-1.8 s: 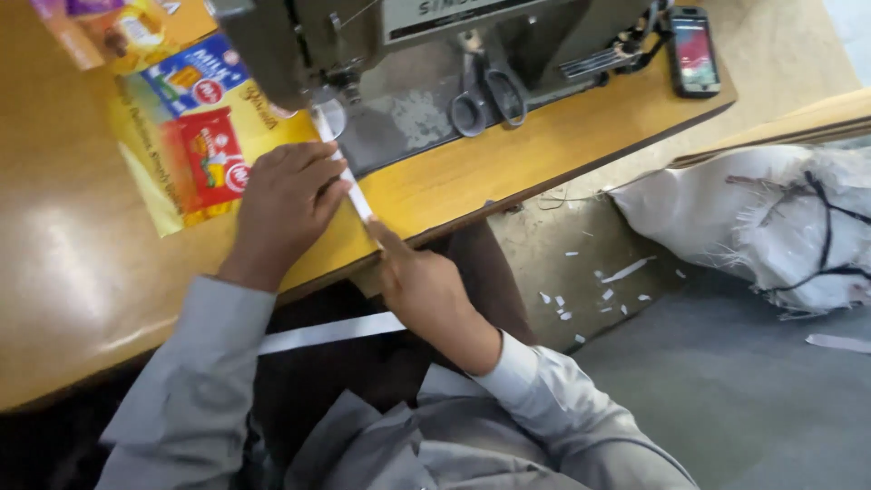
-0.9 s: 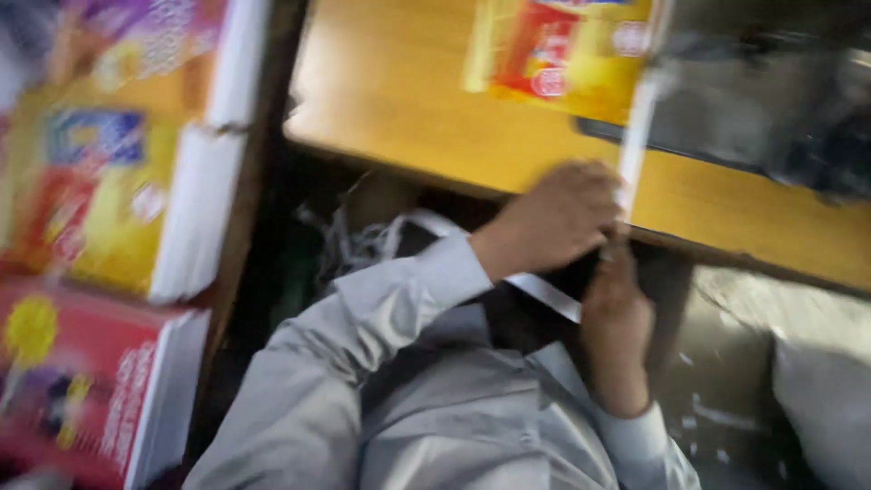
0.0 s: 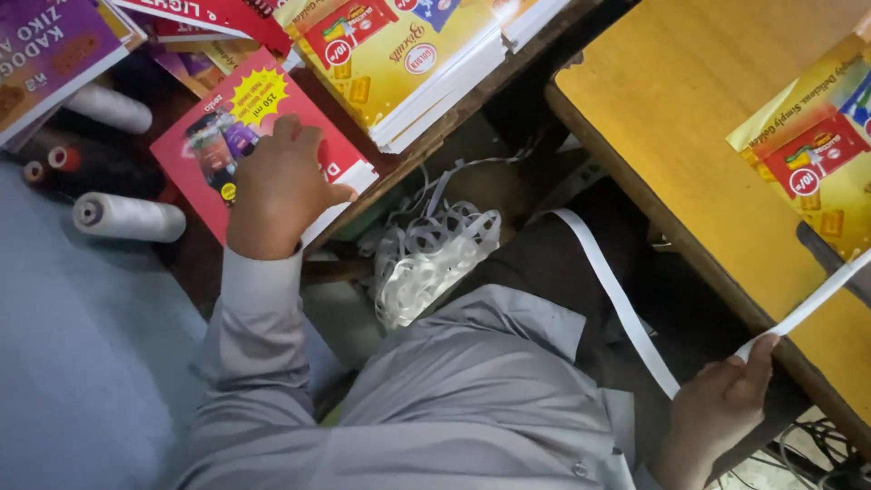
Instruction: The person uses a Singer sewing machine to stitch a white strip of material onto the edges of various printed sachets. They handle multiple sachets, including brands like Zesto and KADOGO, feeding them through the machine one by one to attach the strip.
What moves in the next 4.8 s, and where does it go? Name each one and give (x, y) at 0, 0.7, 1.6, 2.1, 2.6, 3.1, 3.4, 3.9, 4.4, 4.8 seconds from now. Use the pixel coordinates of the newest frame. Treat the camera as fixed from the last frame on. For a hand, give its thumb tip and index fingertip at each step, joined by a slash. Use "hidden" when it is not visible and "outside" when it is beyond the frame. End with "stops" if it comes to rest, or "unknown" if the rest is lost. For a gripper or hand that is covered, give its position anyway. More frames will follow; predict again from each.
white ribbon strip: (776, 331) (787, 324) (796, 324) (788, 332) (787, 329) (800, 321) (807, 312) (812, 306) (831, 294) (844, 281)
red soy sauce printed sheet: (245, 143) outside (683, 218) (667, 253) (670, 253) (671, 252) (669, 253) (668, 248) (687, 236) (701, 223)
left hand: (350, 193)/(316, 151) (263, 21)/(270, 18) (810, 259)/(844, 240) (768, 298)/(800, 274) (788, 307)/(810, 283) (794, 292)/(844, 293) (803, 332)/(828, 291) (800, 326)/(833, 284) (825, 307)/(858, 269) (830, 293)/(870, 256)
right hand: (745, 363)/(765, 338) (736, 366)/(766, 337) (752, 361)/(790, 336) (769, 363)/(787, 334) (753, 365)/(781, 344) (753, 360)/(784, 335) (746, 359)/(778, 333) (749, 353)/(783, 327) (775, 342)/(812, 314) (784, 330)/(819, 303)

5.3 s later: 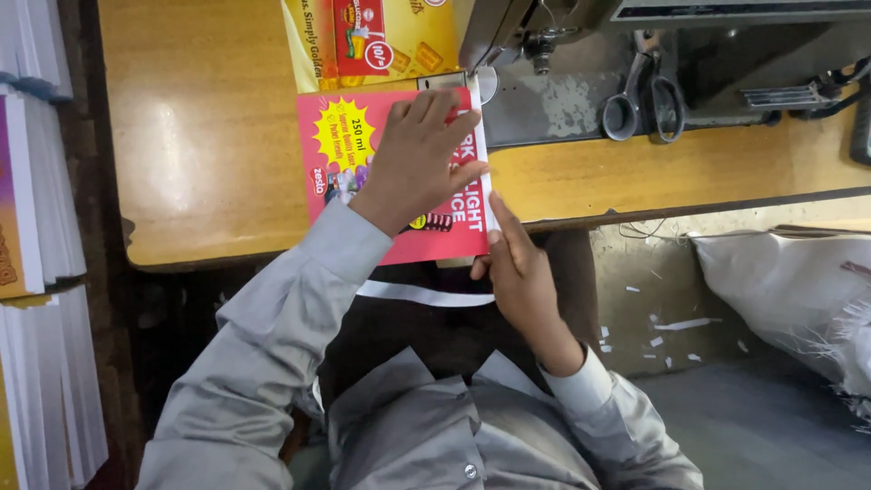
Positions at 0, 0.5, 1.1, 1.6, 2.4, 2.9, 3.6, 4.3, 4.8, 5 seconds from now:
white ribbon strip: (486, 188) (486, 213) (486, 208) (486, 196) (480, 136) (480, 117) (488, 198) (487, 199) (486, 203) (489, 211)
red soy sauce printed sheet: (392, 177) (386, 180) (395, 161) (393, 127) (381, 58) (379, 47) (374, 80) (371, 81) (380, 81) (379, 80)
left hand: (487, 164)/(474, 117) (490, 189)/(478, 153) (496, 194)/(485, 155) (490, 208)/(485, 180) (464, 149)/(477, 140) (476, 144)/(485, 132) (484, 150)/(480, 144) (493, 155)/(466, 164) (486, 156)/(484, 128) (489, 161)/(483, 137)
right hand: (495, 233)/(494, 194) (494, 276)/(494, 235) (496, 269)/(488, 228) (497, 255)/(487, 215) (496, 186)/(480, 151) (493, 167)/(481, 146) (503, 264)/(499, 220) (503, 266)/(489, 221) (494, 266)/(491, 226) (493, 273)/(497, 235)

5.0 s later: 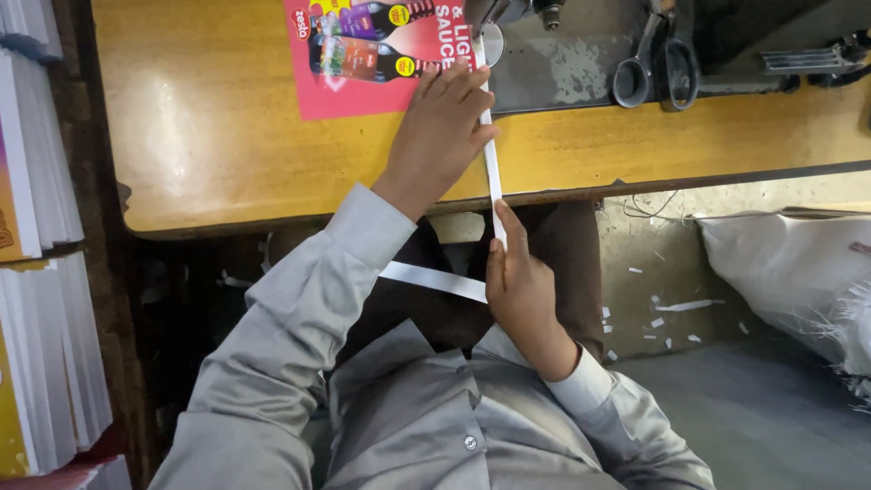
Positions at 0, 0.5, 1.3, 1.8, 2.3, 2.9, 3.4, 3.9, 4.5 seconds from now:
white ribbon strip: (494, 184) (493, 173) (489, 159) (488, 172) (491, 180) (492, 191) (494, 177) (499, 191) (498, 174)
red soy sauce printed sheet: (381, 37) outside stops
left hand: (494, 132)/(489, 107) (513, 188)/(493, 151) (500, 147)/(485, 110) (499, 143)/(486, 114) (506, 188)/(493, 151) (502, 169)/(493, 136) (500, 198)/(499, 166) stops
right hand: (497, 246)/(501, 208) (498, 256)/(489, 213) (498, 226)/(493, 183) (495, 236)/(489, 189) (502, 257)/(493, 214) (498, 261)/(497, 213) (497, 260)/(498, 216) (512, 263)/(505, 222) (497, 262)/(498, 209)

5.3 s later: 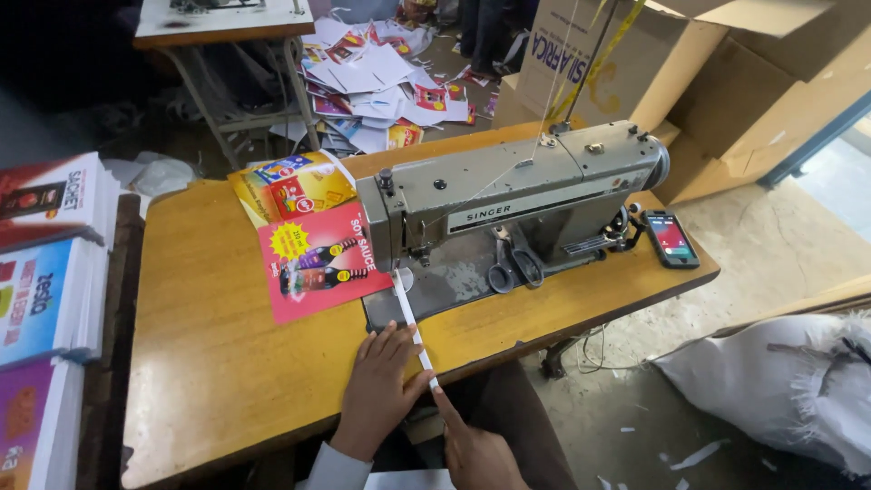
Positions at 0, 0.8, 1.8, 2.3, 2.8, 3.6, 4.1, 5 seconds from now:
left hand: (431, 370)/(422, 346) (426, 370)/(422, 351) (399, 375)/(398, 361) (403, 379)/(400, 362) (419, 485)/(433, 467) (323, 323)/(316, 307) (433, 382)/(425, 342) (428, 375)/(420, 349)
right hand: (447, 443)/(440, 386) (447, 433)/(434, 386) (442, 434)/(432, 386) (438, 432)/(433, 386) (437, 431)/(433, 383) (445, 439)/(433, 389) (445, 434)/(434, 389) (443, 426)/(433, 388)

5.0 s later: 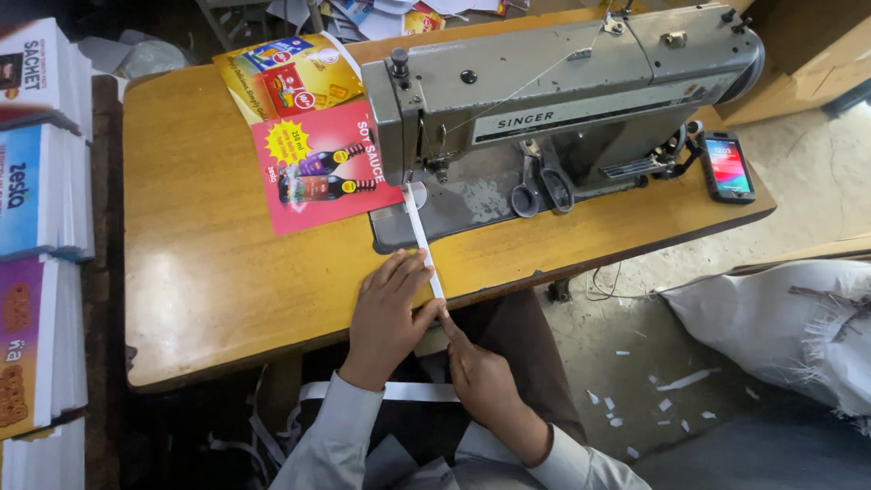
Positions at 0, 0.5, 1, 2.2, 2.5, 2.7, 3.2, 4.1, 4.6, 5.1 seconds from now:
left hand: (440, 301)/(432, 273) (442, 300)/(432, 271) (443, 303)/(432, 273) (323, 250)/(325, 243) (365, 269)/(368, 262) stops

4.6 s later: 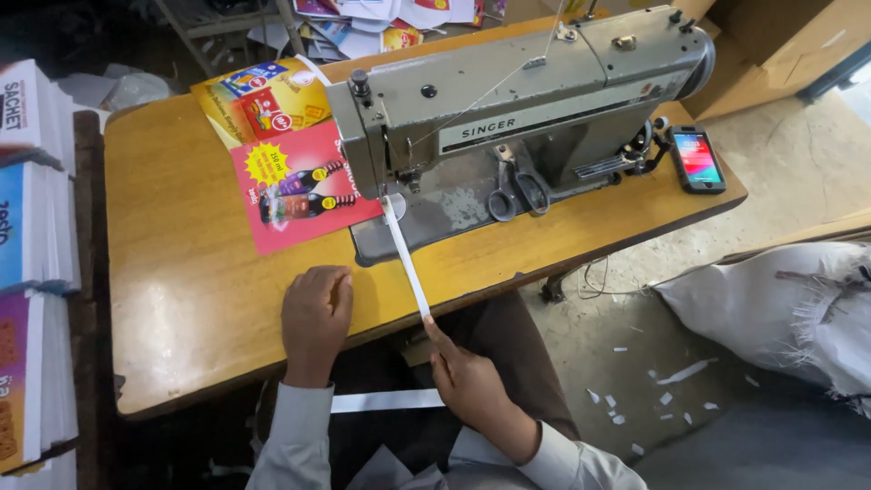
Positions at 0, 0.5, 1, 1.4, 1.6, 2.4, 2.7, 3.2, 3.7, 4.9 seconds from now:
left hand: (345, 279)/(348, 274) (341, 277)/(345, 272) (340, 276)/(344, 271) (341, 280)/(345, 274) (342, 268)/(340, 252) (369, 271)/(372, 273) (374, 283)/(377, 249) (311, 271)/(327, 251) (352, 330)/(352, 282) (351, 315)/(354, 303)

